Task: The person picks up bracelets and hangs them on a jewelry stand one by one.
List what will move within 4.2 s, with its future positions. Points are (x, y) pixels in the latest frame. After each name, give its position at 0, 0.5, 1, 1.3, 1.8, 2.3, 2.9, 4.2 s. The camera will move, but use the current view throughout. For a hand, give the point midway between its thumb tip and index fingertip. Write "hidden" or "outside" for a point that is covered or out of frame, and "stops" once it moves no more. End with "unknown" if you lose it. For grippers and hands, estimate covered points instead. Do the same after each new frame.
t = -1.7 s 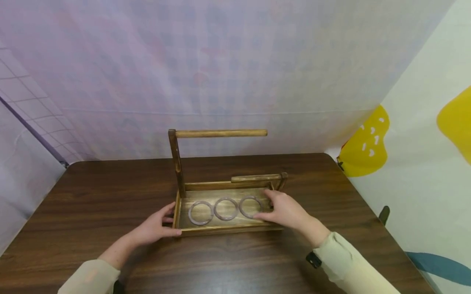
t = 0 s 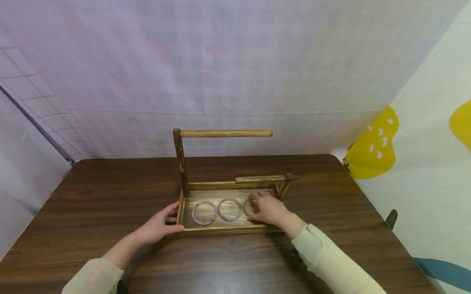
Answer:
translucent lilac bracelet: (254, 208) (254, 208) (253, 208) (253, 208) (255, 208) (257, 208) (259, 206) (265, 203)
right hand: (254, 204) (256, 205) (255, 204) (256, 204) (257, 204) (258, 206) (260, 206) (268, 199)

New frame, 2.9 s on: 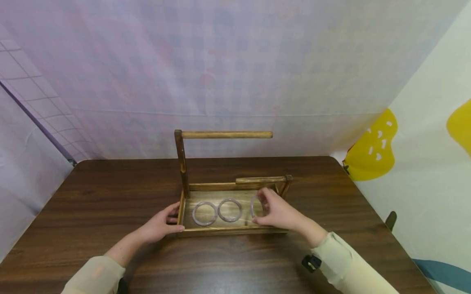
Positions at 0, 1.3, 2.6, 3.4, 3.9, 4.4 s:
translucent lilac bracelet: (259, 207) (265, 203) (272, 177) (277, 157) (276, 149) (275, 145)
right hand: (260, 207) (268, 200) (277, 172) (283, 153) (283, 144) (282, 139)

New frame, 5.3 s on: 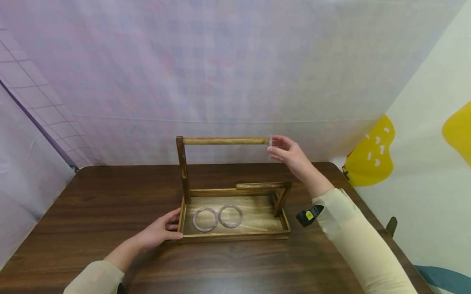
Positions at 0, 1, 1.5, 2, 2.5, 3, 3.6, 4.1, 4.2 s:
translucent lilac bracelet: (271, 148) (266, 149) (262, 149) (259, 150) (256, 150) (256, 150) (257, 150) (262, 145) (264, 143)
right hand: (276, 143) (272, 143) (268, 144) (265, 145) (263, 146) (262, 145) (262, 145) (268, 139) (270, 137)

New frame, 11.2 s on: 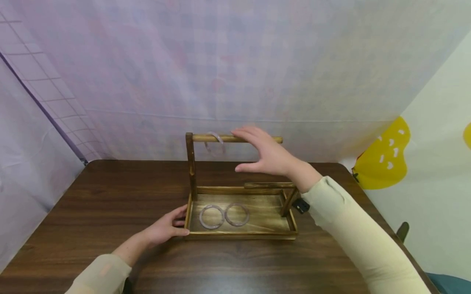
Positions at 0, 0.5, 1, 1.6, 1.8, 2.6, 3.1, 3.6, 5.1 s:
right hand: (240, 150) (245, 164) (240, 182) (233, 200) (231, 205) (235, 211) stops

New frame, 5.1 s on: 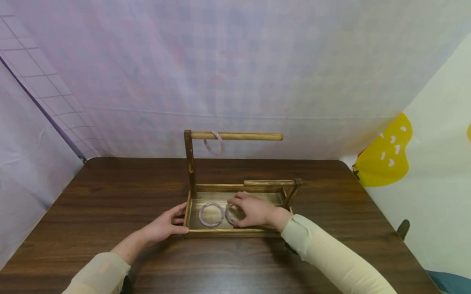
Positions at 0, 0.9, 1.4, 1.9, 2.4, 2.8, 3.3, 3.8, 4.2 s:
translucent lilac bracelet: (236, 213) (236, 213) (233, 212) (229, 212) (226, 210) (225, 208) (225, 197) (231, 190) (234, 185)
right hand: (237, 211) (237, 210) (234, 212) (230, 211) (227, 208) (227, 206) (229, 196) (234, 188) (238, 183)

